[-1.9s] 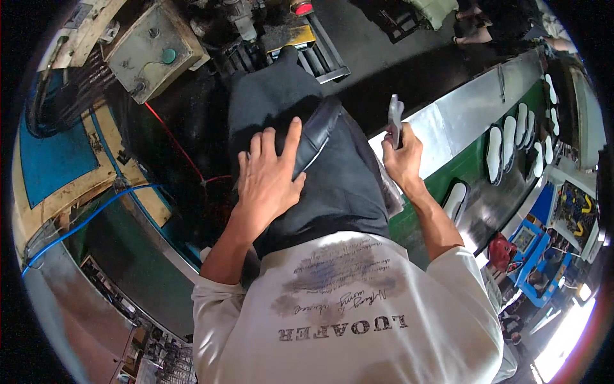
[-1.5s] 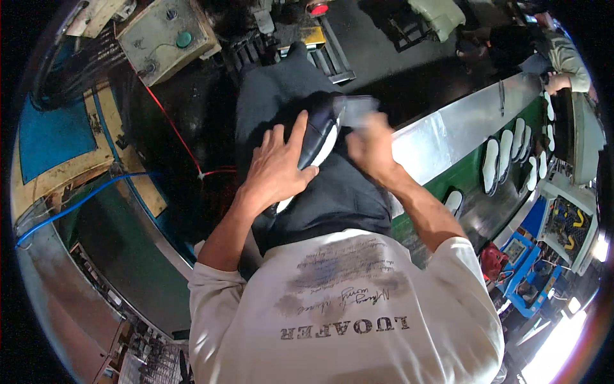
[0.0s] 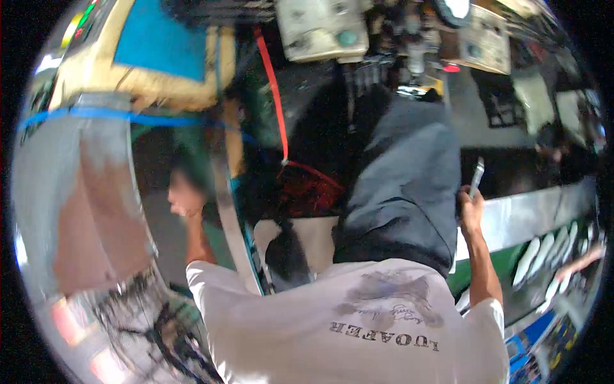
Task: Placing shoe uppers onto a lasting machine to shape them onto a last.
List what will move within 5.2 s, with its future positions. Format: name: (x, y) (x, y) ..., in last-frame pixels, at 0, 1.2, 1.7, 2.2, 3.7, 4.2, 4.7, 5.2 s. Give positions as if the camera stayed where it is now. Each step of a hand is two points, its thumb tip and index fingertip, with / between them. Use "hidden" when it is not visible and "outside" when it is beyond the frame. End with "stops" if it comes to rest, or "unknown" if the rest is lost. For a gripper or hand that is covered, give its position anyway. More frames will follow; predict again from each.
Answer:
metal lasting pliers: (476, 182) (471, 183) (478, 194) (436, 195) (493, 232) (486, 223) (478, 215) (478, 215)
black shoe upper on last with white insole: (190, 171) (187, 198) stops
black shoe upper on last with white insole: hidden (445, 8) (432, 163) (432, 166) (189, 167) stops
black shoe upper on last with white insole: (464, 300) (464, 300) (464, 300) (464, 300) (464, 300) (464, 300) (474, 290) (511, 185)
left hand: (200, 191)/(176, 175) (455, 28)/outside (414, 195)/(401, 142) (410, 202)/(402, 150) (199, 184)/(194, 177) (393, 147)/(401, 138) (418, 151)/(428, 139) (477, 172)/(474, 161)
right hand: (462, 193)/(461, 190) (445, 195)/(447, 191) (451, 203)/(461, 191) (433, 202)/(440, 195) (474, 220)/(475, 224) (470, 270)/(485, 275) (457, 287)/(467, 288) (493, 189)/(485, 170)

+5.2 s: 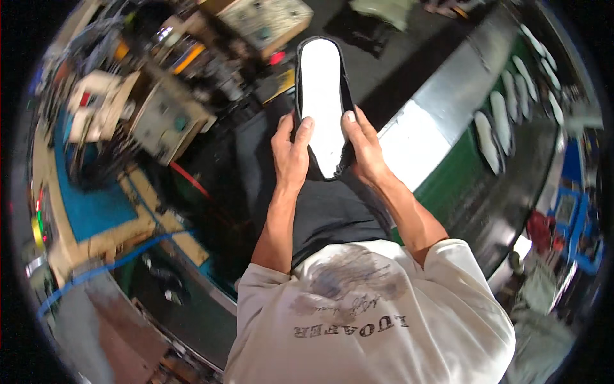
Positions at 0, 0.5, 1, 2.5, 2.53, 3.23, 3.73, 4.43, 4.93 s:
black shoe upper on last with white insole: (323, 106) (279, 164) (280, 169) (296, 166) (296, 167) (266, 164) (238, 146) (287, 138) (270, 137)
left hand: (310, 122)/(311, 113) (280, 193)/(266, 159) (263, 141)/(254, 119) (264, 143)/(267, 127) (261, 145)/(266, 128) (256, 185)/(239, 138) (253, 185)/(213, 142) (278, 142)/(266, 126) (242, 111)/(245, 104)
right hand: (348, 117)/(341, 104) (310, 157)/(306, 148) (273, 161)/(283, 113) (283, 146)/(274, 114) (285, 145)/(274, 113) (309, 214)/(310, 154) (303, 169)/(284, 124) (329, 187)/(298, 165) (320, 188)/(290, 174)

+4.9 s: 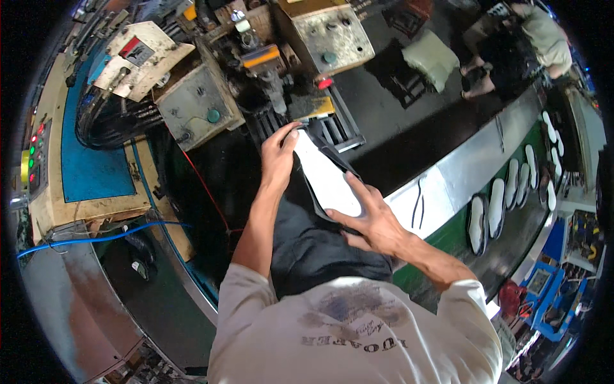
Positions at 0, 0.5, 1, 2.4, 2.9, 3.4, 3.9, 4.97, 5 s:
black shoe upper on last with white insole: (328, 178) (246, 7) (236, 13) (237, 11) outside outside outside stops
left hand: (296, 134)/(299, 126) (298, 149)/(291, 137) (290, 150)/(284, 138) (285, 144)/(282, 136) (283, 144)/(281, 137) (283, 141)/(280, 135) (280, 141)/(278, 135) (266, 159)/(266, 147) (264, 160)/(266, 148)
right hand: (349, 233)/(331, 214) (264, 62)/(245, 29) (247, 72)/(232, 40) (252, 71)/(237, 30) (235, 45)/(221, 13) (218, 13)/outside (248, 31)/outside (456, 241)/(476, 226) (455, 240)/(476, 225)

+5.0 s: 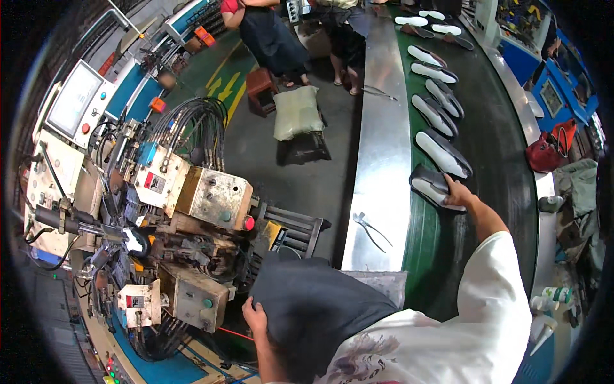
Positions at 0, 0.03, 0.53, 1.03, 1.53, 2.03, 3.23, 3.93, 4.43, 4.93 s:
black shoe upper on last with white insole: (436, 190) (436, 190) (427, 221) (251, 294) (286, 333) (291, 349) (207, 369) (216, 356) (227, 341) (227, 323)
left hand: (258, 303)/(253, 296) (258, 305)/(253, 297) (306, 279)/(294, 265) (299, 250)/(292, 236) (301, 305)/(296, 285) (273, 297)/(256, 282) (260, 303)/(256, 288) (269, 292)/(265, 279) (276, 292)/(275, 278) (280, 291)/(276, 275)
right hand: (446, 205)/(447, 174) (444, 206)/(447, 174) (428, 228)/(439, 215) (312, 251)/(315, 223) (322, 284)/(322, 272) (311, 308)/(300, 295) (280, 311)/(267, 282) (279, 307)/(265, 274) (283, 295)/(276, 269) (287, 285)/(282, 268)

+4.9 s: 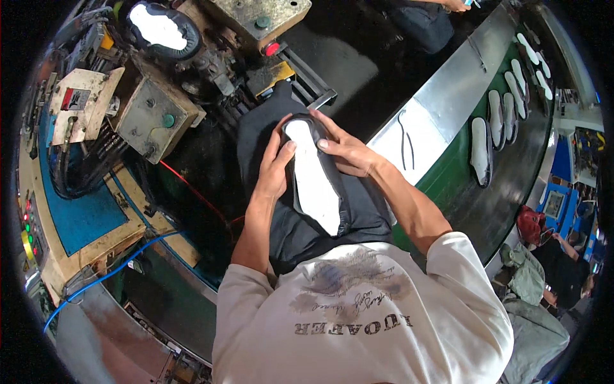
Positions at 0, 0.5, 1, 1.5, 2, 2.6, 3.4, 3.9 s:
black shoe upper on last with white insole: (161, 29) (161, 29) (161, 29) (161, 29) (161, 36) (180, 189) (221, 163) (220, 143)
black shoe upper on last with white insole: (315, 175) (319, 167) (310, 157) (312, 148) (243, 23) (155, 21) (130, 12) (118, 5)
left hand: (293, 141)/(293, 118) (311, 190)/(304, 166) (278, 125)/(261, 111) (272, 114)/(274, 109) (144, 29)/(156, 26) (151, 223)/(196, 172) (189, 165)/(227, 144) (190, 145)/(223, 129)
right hand: (320, 138)/(307, 113) (330, 188)/(339, 147) (345, 212)/(316, 190) (343, 203)/(317, 181) (285, 94)/(247, 53) (176, 64)/(154, 39) (144, 44)/(123, 30) (131, 33)/(115, 18)

